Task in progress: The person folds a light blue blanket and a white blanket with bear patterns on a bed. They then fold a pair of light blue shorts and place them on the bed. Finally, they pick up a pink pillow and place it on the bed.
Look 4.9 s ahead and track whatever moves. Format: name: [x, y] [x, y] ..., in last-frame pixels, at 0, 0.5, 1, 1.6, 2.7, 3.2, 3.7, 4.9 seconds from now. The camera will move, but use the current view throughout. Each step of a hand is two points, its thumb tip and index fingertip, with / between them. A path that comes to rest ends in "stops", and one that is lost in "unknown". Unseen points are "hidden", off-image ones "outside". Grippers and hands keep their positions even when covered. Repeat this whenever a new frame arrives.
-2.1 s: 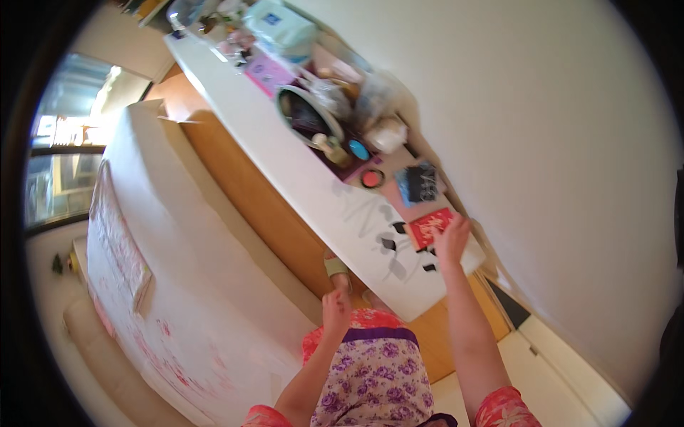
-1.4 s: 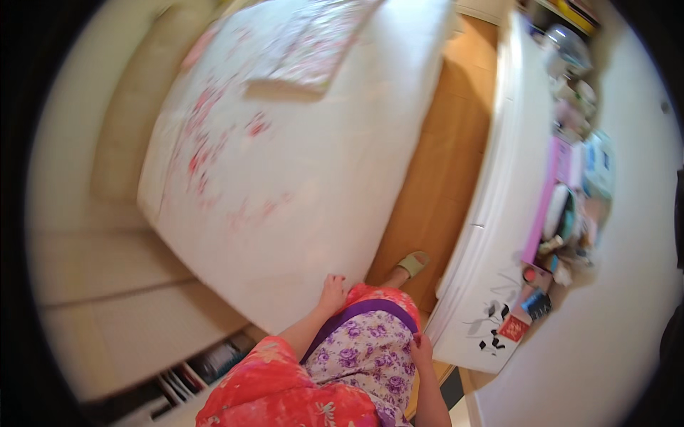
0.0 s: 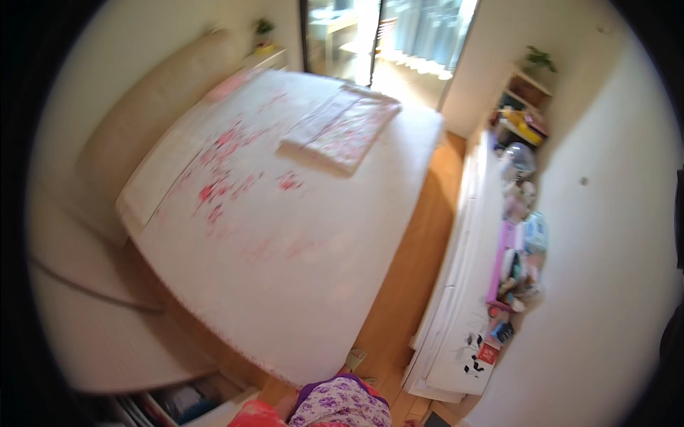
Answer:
left hand: [299, 403]/[297, 401] [313, 337]/[310, 334] outside outside outside unknown
right hand: [403, 422]/[405, 417] outside outside outside unknown

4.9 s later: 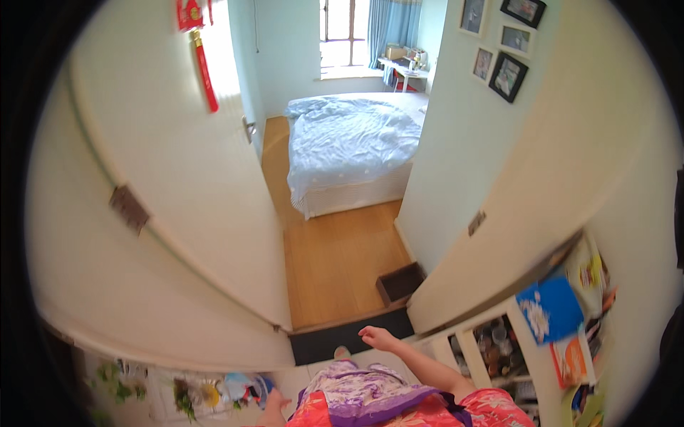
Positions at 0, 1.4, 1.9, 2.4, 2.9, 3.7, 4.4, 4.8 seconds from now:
blanket, light blue with hearts on one side and cream with bears on the other: [351, 142] [351, 142] [351, 142] [351, 142] [347, 138] [337, 134] [331, 126] [341, 133]
thin clear plastic stick: hidden [360, 188] hidden hidden hidden hidden hidden [301, 153]
left hand: [292, 403]/[283, 396] [269, 195]/[263, 193] [279, 161]/[278, 163] [288, 152]/[285, 152] [298, 142]/[300, 147] [294, 126]/[299, 129] [273, 107]/[276, 111] [282, 107]/[283, 112]
right hand: [364, 342]/[361, 334] [361, 198]/[363, 203] [330, 168]/[332, 172] [290, 163]/[287, 163] [289, 153]/[285, 157] [305, 167]/[310, 172] [270, 163]/[273, 169] [298, 151]/[300, 156]

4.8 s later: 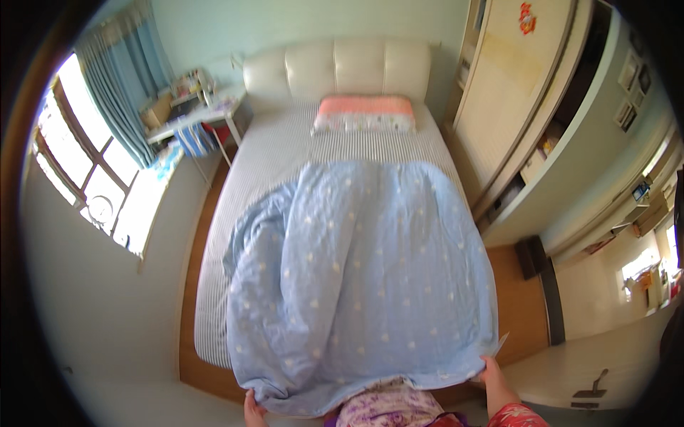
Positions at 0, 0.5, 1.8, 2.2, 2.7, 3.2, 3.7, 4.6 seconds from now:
blanket, light blue with hearts on one side and cream with bears on the other: [363, 278] [361, 69] [340, 263] [343, 271] [366, 269] [391, 272] [385, 279] [403, 283]
thin clear plastic stick: [498, 346] hidden [532, 326] [521, 342] [506, 332] hidden hidden [511, 341]

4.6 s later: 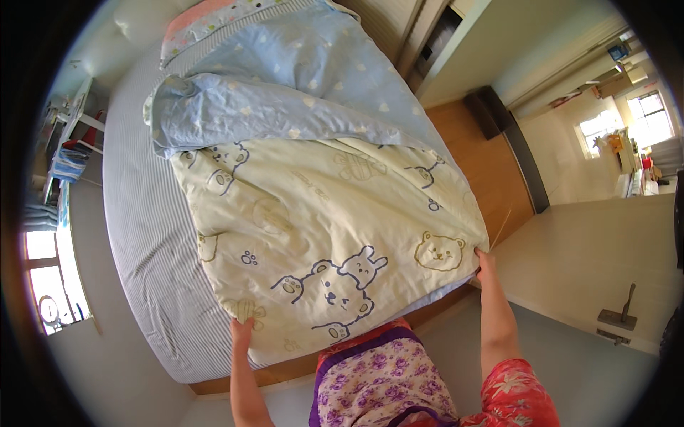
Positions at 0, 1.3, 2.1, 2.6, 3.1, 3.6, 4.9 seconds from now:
blanket, light blue with hearts on one side and cream with bears on the other: [321, 192] [236, 215] [242, 203] [235, 214] [233, 229] [251, 207] [264, 226]
left hand: [250, 319]/[245, 313] [245, 273]/[239, 273] [198, 221]/[199, 225] [379, 249]/[377, 238] [278, 390]/[290, 377] [272, 378]/[275, 372] [297, 377]/[304, 366]
right hand: [476, 248]/[476, 249] [434, 240]/[447, 235] [428, 229]/[430, 218] [334, 181]/[331, 154] [312, 81]/[306, 76] [358, 118]/[357, 124] [382, 128]/[378, 136]

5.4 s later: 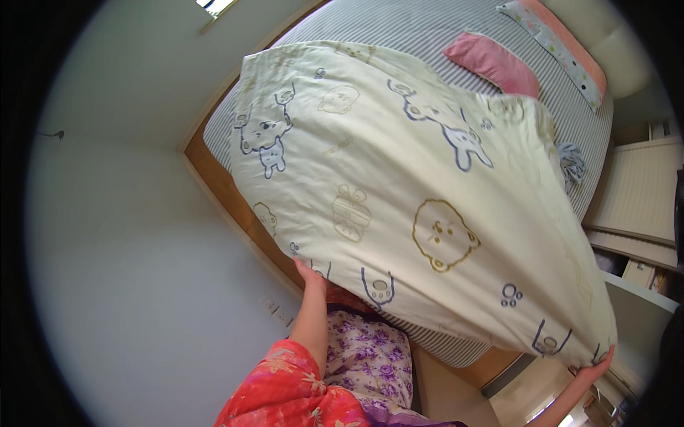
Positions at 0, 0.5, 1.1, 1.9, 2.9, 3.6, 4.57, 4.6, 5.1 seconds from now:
blanket, light blue with hearts on one side and cream with bears on the other: [411, 192] [389, 184] hidden [410, 169] [394, 148] [324, 124] [283, 109] [285, 109] [282, 95]
left hand: [293, 255]/[307, 246] [171, 200]/[186, 197] unknown
right hand: [614, 346]/[609, 340] [559, 360]/[553, 350] unknown

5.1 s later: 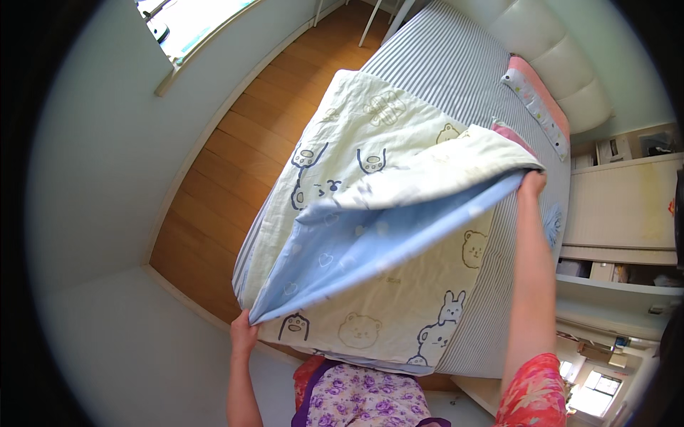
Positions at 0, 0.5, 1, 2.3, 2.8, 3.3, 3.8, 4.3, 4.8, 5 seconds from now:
blanket, light blue with hearts on one side and cream with bears on the other: [374, 224] [364, 224] [352, 217] [461, 271] [438, 242] [471, 259] [482, 264] [494, 277] [477, 265] [483, 261]
left hand: [261, 321]/[252, 319] [258, 329]/[251, 328] [253, 325]/[250, 324] [348, 376]/[335, 361] [401, 349]/[396, 343] [331, 144]/[319, 147] [368, 127]/[362, 133] [339, 108]/[338, 120] [339, 138]/[333, 150] [334, 113]/[334, 125]
right hand: [534, 165]/[534, 163] [561, 140]/[559, 138] [446, 44]/[437, 42] [549, 322]/[551, 311] [466, 389]/[464, 388] [457, 388]/[452, 380] [467, 384]/[462, 376] [487, 407]/[484, 399] [460, 397]/[457, 384] [462, 395]/[456, 382]

